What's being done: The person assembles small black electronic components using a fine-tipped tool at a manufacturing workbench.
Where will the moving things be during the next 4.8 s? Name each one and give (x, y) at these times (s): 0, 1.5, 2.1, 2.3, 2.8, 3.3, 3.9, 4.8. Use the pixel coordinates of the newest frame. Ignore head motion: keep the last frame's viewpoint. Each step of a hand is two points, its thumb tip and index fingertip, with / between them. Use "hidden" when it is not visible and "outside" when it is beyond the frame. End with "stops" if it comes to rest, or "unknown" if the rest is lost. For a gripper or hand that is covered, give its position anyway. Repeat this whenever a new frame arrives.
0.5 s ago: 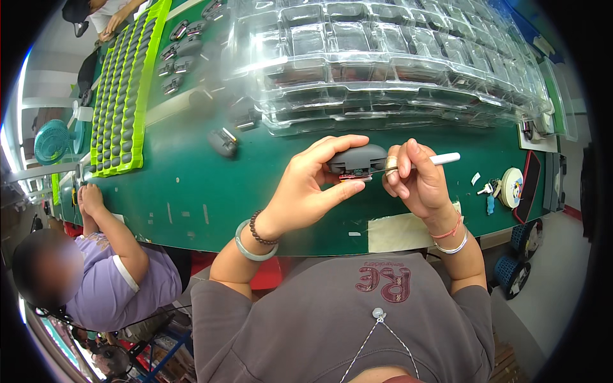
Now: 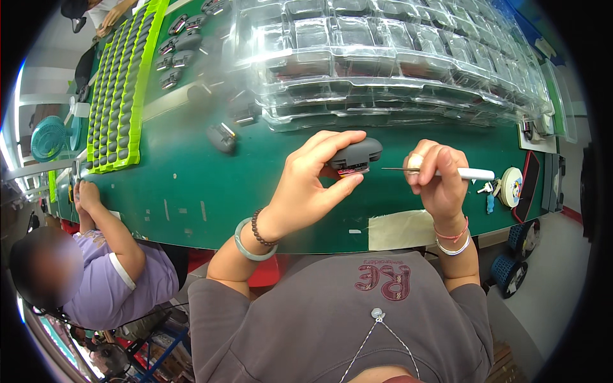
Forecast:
white-handled fine-tipped tool: (450, 172) (452, 180) (446, 176) (447, 171) (438, 168) (447, 170) (459, 173) (448, 178)
dark oval electronic component: (354, 156) (354, 154) (148, 148) (154, 142) (154, 142) (154, 142) (154, 142) hidden
dark oval electronic component: hidden hidden hidden hidden hidden outside (279, 110) (366, 157)
left hand: (358, 176)/(364, 134) (361, 175)/(358, 131) (174, 144)/(157, 138) (168, 126)/(151, 116) outside outside (306, 148)/(289, 68) (379, 181)/(374, 136)
right hand: (449, 148)/(424, 182) (440, 158)/(414, 183) (434, 152)/(414, 182) (434, 146)/(413, 176) (420, 144)/(406, 168) unknown

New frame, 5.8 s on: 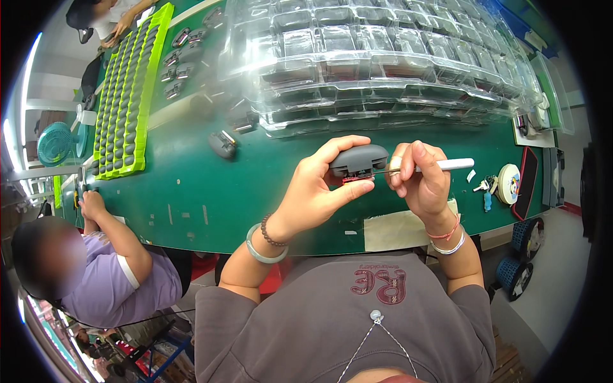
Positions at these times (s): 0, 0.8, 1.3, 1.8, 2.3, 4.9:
white-handled fine-tipped tool: (431, 167) (430, 167) (415, 160) (437, 172) (435, 172) (424, 152)
left hand: (370, 184)/(365, 142) (371, 187)/(367, 147) (372, 188)/(366, 146) (368, 177)/(360, 141) (369, 182)/(363, 142) outside
right hand: (421, 141)/(408, 178) (422, 142)/(408, 179) (409, 134)/(408, 171) (434, 144)/(411, 178) (423, 145)/(402, 180) (404, 137)/(401, 168)

